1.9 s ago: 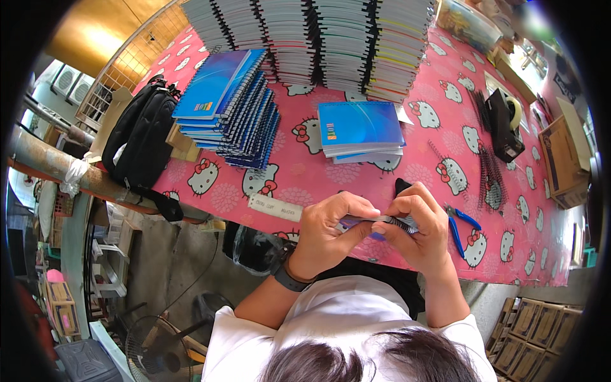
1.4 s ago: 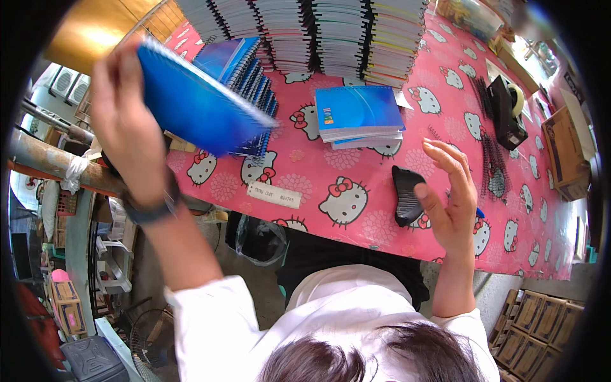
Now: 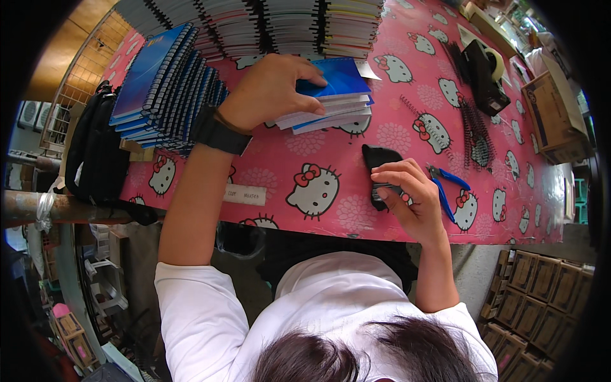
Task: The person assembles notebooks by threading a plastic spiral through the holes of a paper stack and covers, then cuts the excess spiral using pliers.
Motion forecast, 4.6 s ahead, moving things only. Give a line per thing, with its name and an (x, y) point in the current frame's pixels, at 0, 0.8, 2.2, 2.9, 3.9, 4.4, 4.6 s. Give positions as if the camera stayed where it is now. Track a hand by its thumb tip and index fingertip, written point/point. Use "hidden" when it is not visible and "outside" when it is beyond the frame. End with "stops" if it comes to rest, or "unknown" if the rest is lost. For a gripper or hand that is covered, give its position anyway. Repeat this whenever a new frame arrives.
blue notebook: (323, 80) (339, 79) (332, 188) (329, 188) (324, 196) (329, 198) (331, 199)
black plastic spiral coil: (420, 119) hidden (407, 185) (401, 189) (403, 202) (403, 213) (400, 210)
left hand: (316, 110)/(319, 84) (302, 105)/(327, 79) (349, 193)/(353, 182) (350, 193)/(355, 183) (373, 208)/(371, 191) (353, 206)/(355, 199) (355, 207)/(358, 198)
right hand: (379, 192)/(376, 178) (407, 122)/(366, 117) (400, 179)/(389, 164) (388, 194)/(381, 182) (382, 215)/(376, 176) (379, 216)/(384, 202) (378, 214)/(382, 199)

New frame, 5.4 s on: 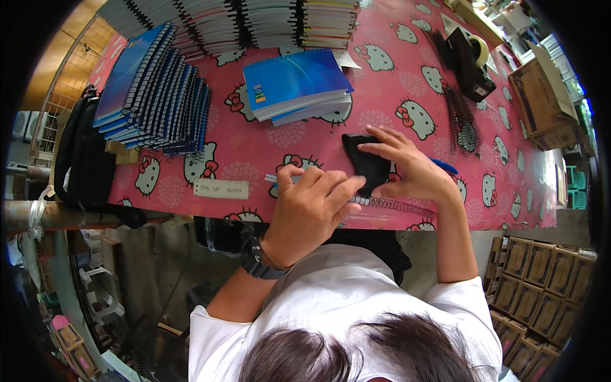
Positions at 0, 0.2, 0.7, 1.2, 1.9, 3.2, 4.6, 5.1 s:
blue notebook: (316, 189) (315, 190) (317, 193) (317, 195) (317, 196) (327, 203) (343, 203) (334, 195)
black rubber pad: (367, 164) (365, 165) (363, 164) (366, 157) (369, 207) (322, 186) (359, 150) (369, 146)
black plastic spiral coil: (394, 205) (391, 205) (391, 215) (389, 219) hidden (335, 206) (356, 196) (343, 182)
left hand: (355, 205)/(355, 189) (352, 209)/(353, 192) (352, 213)/(354, 200) (356, 221)/(348, 202) (329, 211)/(326, 189) (310, 202)/(296, 187) (312, 189)/(317, 167) (323, 188)/(322, 172)
right hand: (378, 193)/(362, 144) (378, 196)/(361, 146) (377, 195)/(354, 148) (371, 189)/(362, 144) (389, 250)/(361, 201) (350, 209)/(329, 187) (375, 168)/(363, 146) (330, 196)/(337, 169)

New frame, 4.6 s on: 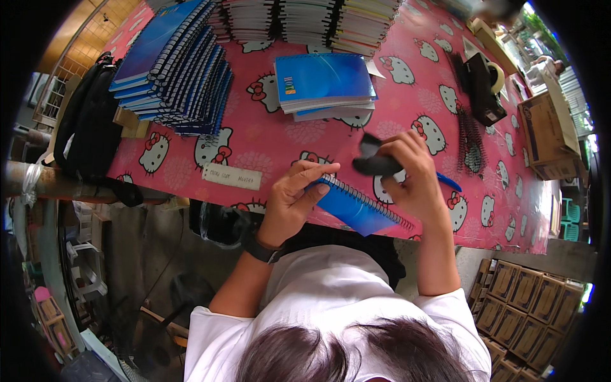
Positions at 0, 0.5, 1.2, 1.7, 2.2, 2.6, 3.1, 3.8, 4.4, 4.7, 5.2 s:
blue notebook: (353, 207) (350, 197) (336, 198) (161, 33) (150, 43) (152, 36) stops
blue notebook: (323, 77) (323, 77) (323, 77) (323, 77) (323, 77) (323, 77) (323, 77) (323, 73) (318, 67) (332, 58) (318, 176)
black rubber pad: (376, 158) (391, 155) (391, 155) (391, 155) (371, 164) (399, 138) stops
black plastic spiral coil: (368, 202) (361, 186) (337, 189) hidden hidden hidden hidden hidden hidden hidden hidden
left hand: (326, 189)/(334, 169) (339, 189)/(342, 174) (338, 195)/(335, 174) (124, 47)/(115, 40) (115, 74)/(110, 78) (140, 56)/(126, 49) (324, 102)/(322, 80) (325, 96)/(322, 78) (325, 75)/(326, 62) (305, 83)/(322, 54) (304, 184)/(281, 136)
right hand: (388, 177)/(381, 155) (347, 198)/(359, 172) (344, 201)/(350, 181) (399, 167)/(415, 135) (355, 187)/(364, 164) (389, 168)/(388, 157) (389, 171)/(387, 161) (387, 173)/(384, 162) (385, 172)/(382, 156) (382, 151)/(364, 129) (340, 185)/(339, 163)

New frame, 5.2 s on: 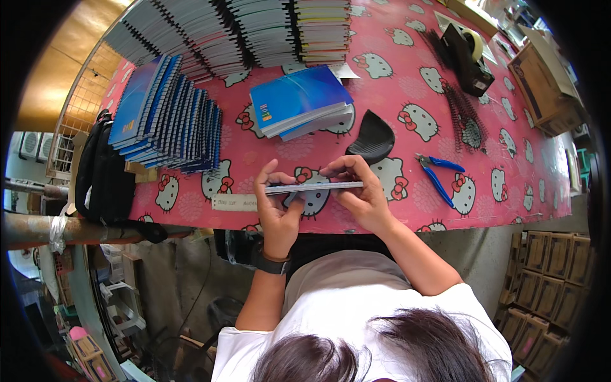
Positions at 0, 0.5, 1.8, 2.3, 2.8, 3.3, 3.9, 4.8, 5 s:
blue notebook: (314, 187) (308, 187) (308, 186) (310, 189) (318, 199) (312, 198) (314, 202) (331, 207) (334, 206)
black rubber pad: (372, 138) (372, 138) (372, 138) (370, 139) (372, 147) (373, 179) (363, 202) (331, 176) (335, 161)
black plastic spiral coil: hidden (455, 110) (384, 190) (381, 200) (380, 208) (364, 214) (360, 212) (353, 211) (340, 204)
left hand: (303, 197)/(272, 158) (328, 195)/(339, 184) (337, 191)/(338, 180) (360, 205)/(352, 188) (344, 198)/(340, 186) (336, 210)/(331, 196) (339, 214)/(329, 165) (322, 208)/(300, 188) (325, 206)/(302, 188)
right hand: (336, 192)/(329, 171) (454, 100)/(456, 98) (372, 194)/(358, 176) (370, 158)/(366, 120) (373, 177)/(368, 143) (386, 208)/(365, 187) (361, 210)/(351, 181) (337, 199)/(333, 169) (339, 186)/(339, 154)

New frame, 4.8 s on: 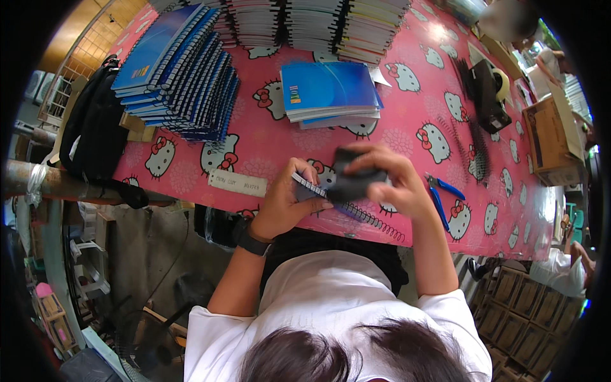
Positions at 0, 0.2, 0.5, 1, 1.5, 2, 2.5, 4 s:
blue notebook: (334, 203) (338, 203) (358, 190) (357, 195) (235, 96) (146, 43) stops
blue notebook: (328, 86) (328, 86) (328, 86) (328, 86) (328, 86) (328, 86) (335, 83) (336, 180)
black rubber pad: (355, 175) (357, 159) (383, 152) (383, 152) (383, 152) (395, 148) (401, 140) (409, 142)
black plastic spiral coil: (360, 213) (348, 204) (366, 186) (368, 193) hidden hidden hidden hidden
left hand: (328, 203)/(311, 178) (332, 202)/(313, 179) (356, 195)/(343, 168) (362, 201)/(351, 186) (155, 69)/(166, 49) outside (326, 110)/(328, 83) (318, 188)/(291, 142)
right hand: (354, 199)/(351, 167) (352, 185)/(358, 152) (355, 201)/(363, 164) (357, 202)/(372, 184) (383, 175)/(404, 126) (378, 169)/(391, 135) (394, 159)/(399, 145) (358, 189)/(359, 165)

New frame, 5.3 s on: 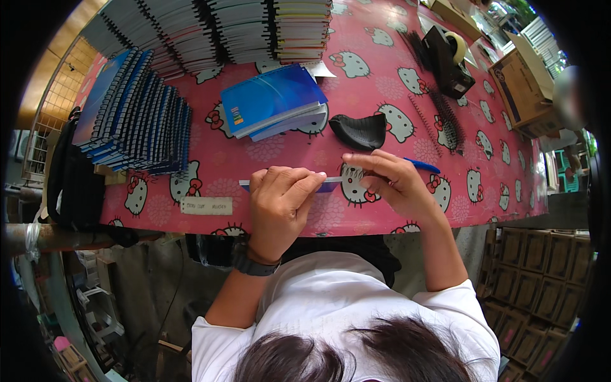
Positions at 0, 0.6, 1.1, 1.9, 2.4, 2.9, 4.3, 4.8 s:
blue notebook: (291, 184) (291, 186) (291, 192) (285, 197) (275, 196) (288, 203) (279, 203) (94, 93)
black rubber pad: (360, 130) (360, 130) (359, 131) (353, 185) (335, 195) (316, 200) (357, 134) (357, 134)
black plastic spiral coil: (369, 180) (367, 185) (365, 203) (357, 217) (313, 196) (310, 204) (287, 193) hidden
left hand: (314, 185)/(323, 174) (316, 190)/(323, 177) (342, 202)/(333, 189) (317, 211)/(305, 195) (301, 203)/(251, 155) (297, 213)/(271, 193) (299, 194)/(282, 183) (78, 115)/(61, 123)
right hand: (362, 183)/(348, 160) (358, 191)/(345, 167) (357, 135)/(387, 112) (356, 202)/(346, 177) (350, 207)/(329, 185) (329, 209)/(315, 181) (295, 204)/(291, 177) (344, 167)/(346, 131)

